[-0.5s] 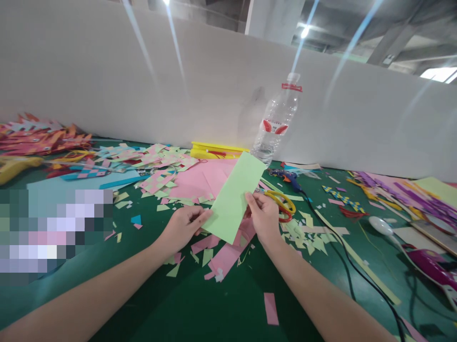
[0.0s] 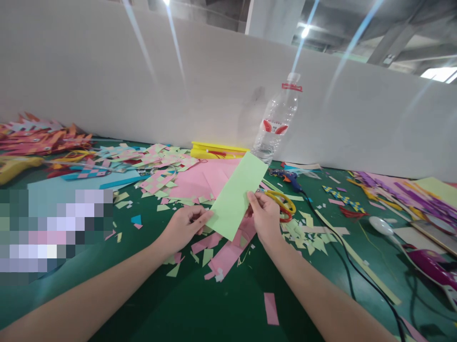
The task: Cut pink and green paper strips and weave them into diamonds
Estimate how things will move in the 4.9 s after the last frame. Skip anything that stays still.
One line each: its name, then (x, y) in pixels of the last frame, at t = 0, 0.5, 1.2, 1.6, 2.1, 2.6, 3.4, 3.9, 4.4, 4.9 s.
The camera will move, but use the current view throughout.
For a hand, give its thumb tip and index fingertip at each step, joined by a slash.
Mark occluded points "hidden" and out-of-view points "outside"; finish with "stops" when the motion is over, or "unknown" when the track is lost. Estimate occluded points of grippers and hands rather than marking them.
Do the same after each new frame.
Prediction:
light green paper rectangle: (237, 196) (224, 207) (215, 231) (214, 243) (217, 239) (218, 223) (196, 191) (210, 194) (196, 256) (198, 253)
left hand: (214, 212)/(202, 230) (213, 214)/(213, 216) unknown
right hand: (249, 191)/(245, 200) (236, 201)/(235, 210) (224, 216)/(230, 228) (221, 226)/(231, 236) (223, 220)/(233, 231) (228, 210)/(226, 217) (226, 212)/(224, 213) (236, 207)/(236, 207) (256, 188)/(253, 187) (269, 203)/(273, 199)

